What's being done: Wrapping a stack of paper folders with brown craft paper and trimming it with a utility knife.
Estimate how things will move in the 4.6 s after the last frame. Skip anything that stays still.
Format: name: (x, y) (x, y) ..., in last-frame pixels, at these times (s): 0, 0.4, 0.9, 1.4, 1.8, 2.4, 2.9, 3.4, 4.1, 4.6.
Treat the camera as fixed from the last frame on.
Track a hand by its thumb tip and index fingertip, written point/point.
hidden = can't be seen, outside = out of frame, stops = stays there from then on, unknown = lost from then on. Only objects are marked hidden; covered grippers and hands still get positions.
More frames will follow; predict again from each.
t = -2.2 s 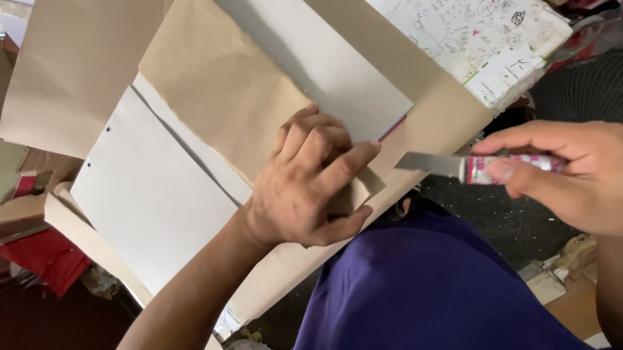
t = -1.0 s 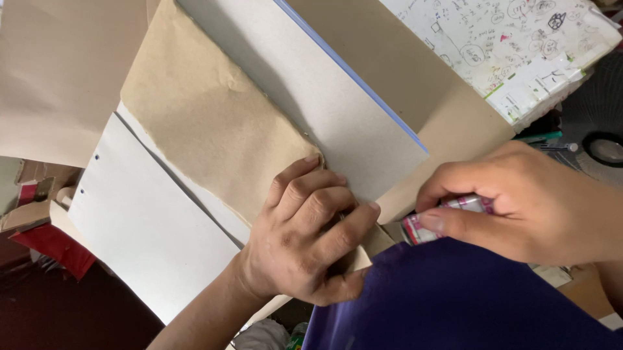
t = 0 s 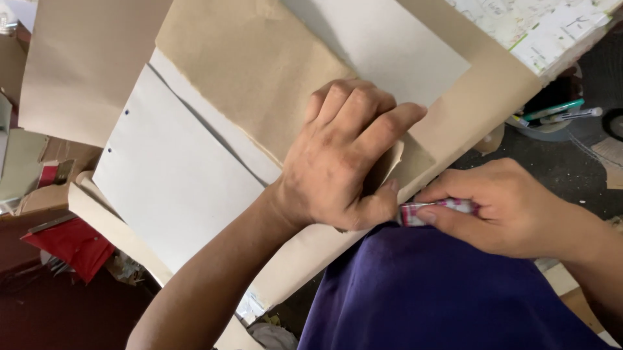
utility knife with pink and white handle: (426, 212) (385, 245) (495, 205) (476, 177) (478, 175) (477, 174) (480, 173) (462, 166) (402, 212) (343, 260)
brown craft paper strip: (255, 78) (252, 75) (264, 62) (263, 60) (259, 53) (256, 51) (259, 50) (262, 54) (258, 69) (256, 67)
left hand: (384, 185)/(404, 114) (398, 186)/(406, 120) (375, 190)/(379, 137) (400, 191)/(407, 150) (362, 181)/(392, 143) (368, 186)/(399, 138) (375, 184)/(397, 142) (382, 186)/(404, 132) (380, 191)/(409, 121) (386, 195)/(412, 131)
right hand: (418, 219)/(410, 209) (392, 251)/(388, 246) (511, 204)/(499, 194) (495, 171)/(484, 164) (498, 170)/(486, 159) (494, 169)/(488, 156) (493, 167)/(487, 154) (469, 170)/(453, 159) (404, 220)/(395, 210) (362, 264)/(363, 255)

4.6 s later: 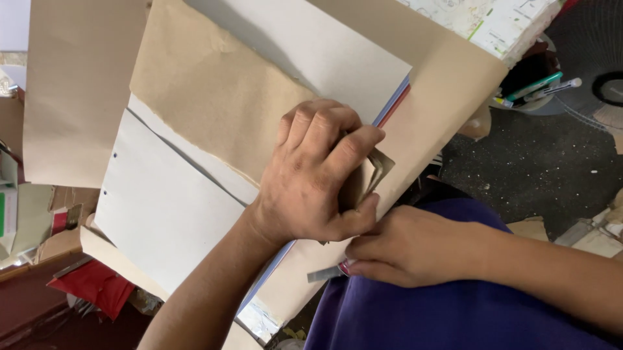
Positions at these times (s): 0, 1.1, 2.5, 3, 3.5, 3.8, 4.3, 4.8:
utility knife with pink and white handle: (341, 269) (463, 150) (426, 139) (427, 164) (400, 170) (406, 184) (390, 185) (377, 228)
brown craft paper strip: (222, 97) (235, 60) (230, 86) (213, 105) (207, 117) (205, 119) (201, 117) (207, 124)
left hand: (369, 199)/(379, 135) (353, 182)/(361, 133) (353, 187)/(376, 121) (358, 192)/(368, 115) (352, 197)/(372, 114) (354, 197)/(367, 119) (353, 200)/(369, 117) (358, 195)/(376, 114)
right hand: (359, 271)/(360, 262) (480, 145)/(469, 130) (445, 141)/(436, 134) (425, 169)/(420, 158) (401, 174)/(399, 161) (402, 188)/(400, 177) (387, 193)/(384, 180) (390, 224)/(388, 215)

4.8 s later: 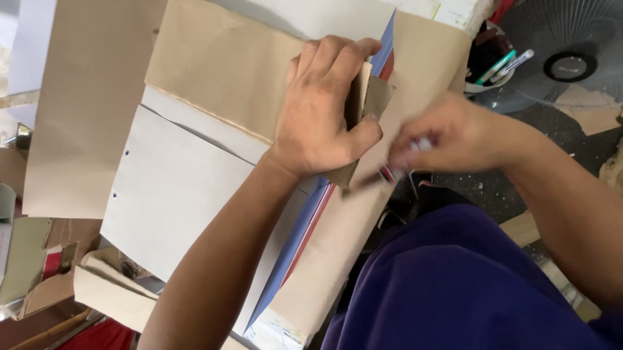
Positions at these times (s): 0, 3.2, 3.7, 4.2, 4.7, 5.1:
utility knife with pink and white handle: (389, 171) hidden hidden hidden (484, 264) (424, 337)
brown craft paper strip: (112, 295) (112, 295) (112, 295) (112, 295) (112, 295) (270, 319)
left hand: (368, 125)/(371, 42) (599, 186)/(594, 194) (535, 194)/(523, 172) (411, 275)/(397, 274) outside outside

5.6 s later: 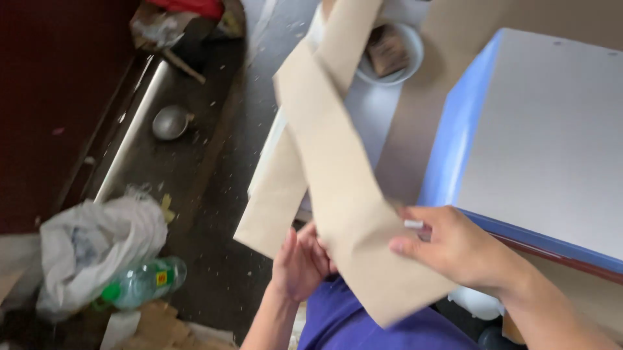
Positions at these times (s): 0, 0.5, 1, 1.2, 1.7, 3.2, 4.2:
utility knife with pink and white handle: (415, 225) outside outside outside outside outside outside
brown craft paper strip: (341, 185) (566, 103) outside outside outside outside outside
left hand: (298, 224)/(340, 218) outside outside outside outside outside outside
right hand: (397, 238)/(399, 229) outside outside outside outside outside outside

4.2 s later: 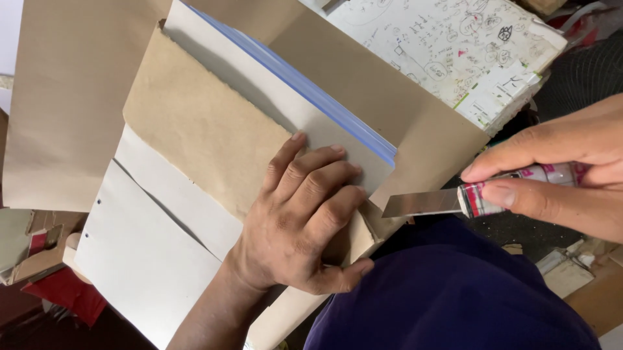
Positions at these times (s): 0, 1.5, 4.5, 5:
utility knife with pink and white handle: (479, 197) (419, 234) hidden hidden
brown craft paper strip: (209, 136) (224, 142) hidden hidden
left hand: (374, 257)/(361, 191) (360, 255)/(381, 188) outside (320, 335)/(316, 329)
right hand: (492, 188)/(473, 172) (422, 244)/(413, 226) unknown

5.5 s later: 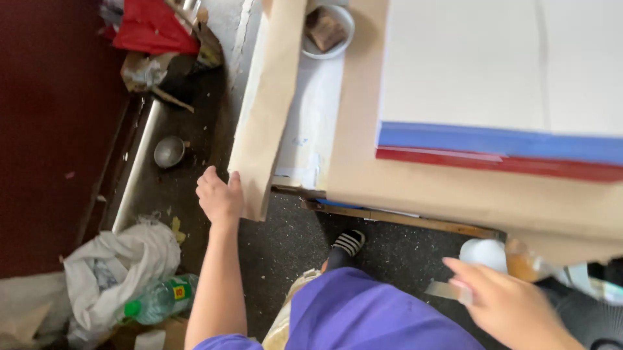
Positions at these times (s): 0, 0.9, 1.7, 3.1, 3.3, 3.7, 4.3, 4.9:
utility knife with pink and white handle: (459, 294) (582, 141) outside outside outside outside outside outside
brown craft paper strip: (268, 102) (351, 129) (550, 99) (575, 113) (571, 111) (587, 101) (596, 125) (606, 137)
left hand: (241, 175)/(224, 173) (241, 56)/(259, 32) outside outside outside outside outside outside
right hand: (467, 298)/(456, 266) (561, 172)/(573, 157) outside outside outside outside outside outside

